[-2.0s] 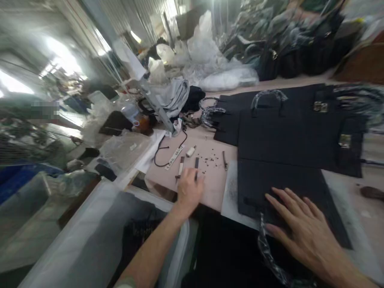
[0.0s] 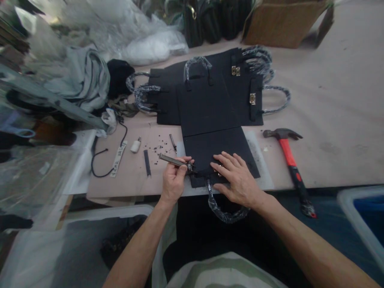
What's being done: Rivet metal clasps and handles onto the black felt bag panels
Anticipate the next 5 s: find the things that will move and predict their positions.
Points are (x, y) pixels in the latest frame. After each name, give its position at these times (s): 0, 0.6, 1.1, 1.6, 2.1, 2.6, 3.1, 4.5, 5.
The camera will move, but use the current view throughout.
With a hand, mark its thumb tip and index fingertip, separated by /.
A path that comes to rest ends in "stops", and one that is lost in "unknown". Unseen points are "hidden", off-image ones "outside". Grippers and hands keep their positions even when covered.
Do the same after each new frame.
two-pronged metal punch: (175, 162) (181, 172) (179, 170) (178, 166) (173, 158) (173, 157) (176, 159) (181, 171) (188, 175)
left hand: (187, 165)/(185, 162) (192, 172)/(191, 170) (189, 168)/(188, 167) (191, 165)/(191, 165) (188, 160)/(188, 161) (186, 162)/(187, 160) (189, 164)/(190, 162) (191, 176)/(193, 171) (195, 180)/(198, 174)
right hand: (215, 184)/(211, 165) (264, 205)/(256, 204) (227, 199)/(220, 196) (204, 184)/(202, 191) (200, 179)/(201, 184) (204, 183)/(204, 192) (203, 183)/(202, 189) (200, 191)/(201, 194) (213, 195)/(207, 199)

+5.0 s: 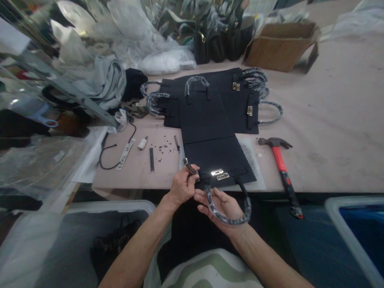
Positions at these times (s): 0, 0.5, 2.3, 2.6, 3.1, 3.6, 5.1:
two-pronged metal punch: (190, 168) (194, 172) (197, 175) (197, 174) (206, 188) (207, 157) (206, 150)
red-handled claw hammer: (281, 166) (281, 166) hidden (280, 156) (289, 170) stops
left hand: (195, 174)/(198, 169) (200, 179)/(202, 174) (198, 178)/(203, 174) (199, 179)/(203, 172) (202, 185)/(208, 182) (219, 165)/(218, 163) (217, 156)/(219, 156)
right hand: (211, 187)/(205, 191) (238, 224)/(234, 225) unknown

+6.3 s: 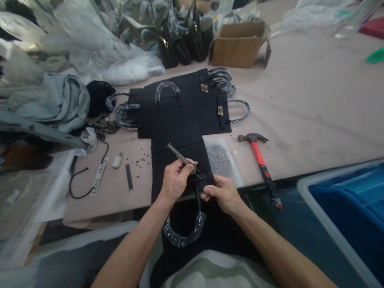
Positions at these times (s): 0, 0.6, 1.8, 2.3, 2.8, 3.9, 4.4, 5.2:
two-pronged metal punch: (182, 158) (191, 164) (203, 172) (205, 172) (206, 173) (163, 154) (106, 181) (106, 194)
flat dark metal chisel: (129, 177) (129, 177) (129, 177) (129, 177) (129, 177) (129, 177) (129, 177) (126, 167)
red-handled claw hammer: (261, 162) (261, 162) (266, 164) (290, 169) hidden (256, 160) stops
left hand: (192, 164)/(195, 163) (200, 172)/(203, 170) (205, 180)/(209, 179) (205, 180)/(209, 179) (205, 180)/(209, 181) (168, 152)/(173, 158) (109, 192)/(112, 185) (139, 177)/(130, 167)
right hand: (203, 188)/(203, 187) (207, 188)/(205, 187) (256, 159)/(261, 163) (285, 194)/(290, 207) unknown

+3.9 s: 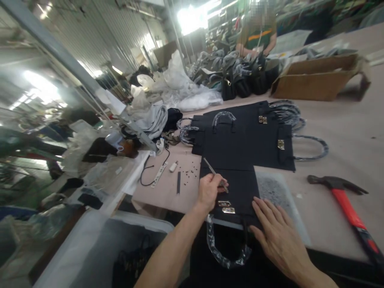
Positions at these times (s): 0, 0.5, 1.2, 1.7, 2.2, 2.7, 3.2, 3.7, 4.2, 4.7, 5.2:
two-pronged metal punch: (214, 172) (163, 181) (160, 190) stops
flat dark metal chisel: (179, 182) (179, 182) (178, 175) (174, 175) (171, 179) stops
left hand: (219, 172)/(221, 179) (163, 190)/(165, 185) (185, 186)/(180, 175) (172, 184)/(176, 172) (187, 167)/(186, 159) (196, 184)/(203, 180) (184, 211)/(189, 202) (201, 212)/(200, 197) (211, 213)/(210, 198) (216, 216)/(216, 201) (217, 211)/(221, 214)

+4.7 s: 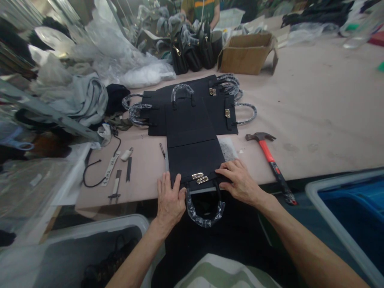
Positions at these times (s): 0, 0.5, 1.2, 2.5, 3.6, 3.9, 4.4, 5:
two-pronged metal punch: (116, 186) (116, 186) (116, 186) (116, 186) (132, 161) (140, 164) stops
flat dark metal chisel: (129, 169) (129, 169) (129, 169) (129, 169) (129, 169) (129, 169) (130, 167) (172, 165)
left hand: (182, 188)/(180, 175) (182, 183)/(186, 185) (175, 190)/(185, 188) (177, 190)/(185, 181) (134, 165)/(132, 168) (131, 166)/(126, 171) (134, 175)/(127, 175) (179, 169)/(174, 164)
right hand: (222, 181)/(215, 172) (222, 180)/(215, 177) (224, 182)/(220, 186) (212, 184)/(209, 173) stops

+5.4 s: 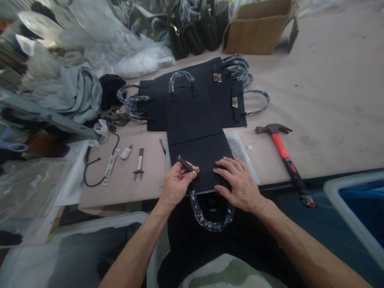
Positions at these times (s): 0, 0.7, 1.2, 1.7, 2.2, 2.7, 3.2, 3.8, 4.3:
flat dark metal chisel: (187, 166) (195, 171) (199, 176) (201, 178) (199, 179) (197, 177) (199, 181) (199, 183) (202, 182)
red-handled claw hammer: (284, 154) (284, 154) (284, 154) (284, 154) (289, 157) (344, 175) (296, 165) (279, 161) (280, 163)
left hand: (197, 172)/(193, 167) (200, 175)/(200, 172) (200, 178)/(203, 176) (202, 179)/(205, 176) (203, 179)/(206, 177) (203, 178)/(206, 177) (203, 179)/(206, 176) (203, 180)/(205, 177) (201, 179)/(203, 177)
right hand: (216, 185)/(213, 171) (216, 186)/(214, 171) (216, 187)/(214, 172) (280, 163)/(287, 157) (280, 155)/(283, 162) (284, 204)/(285, 212) unknown

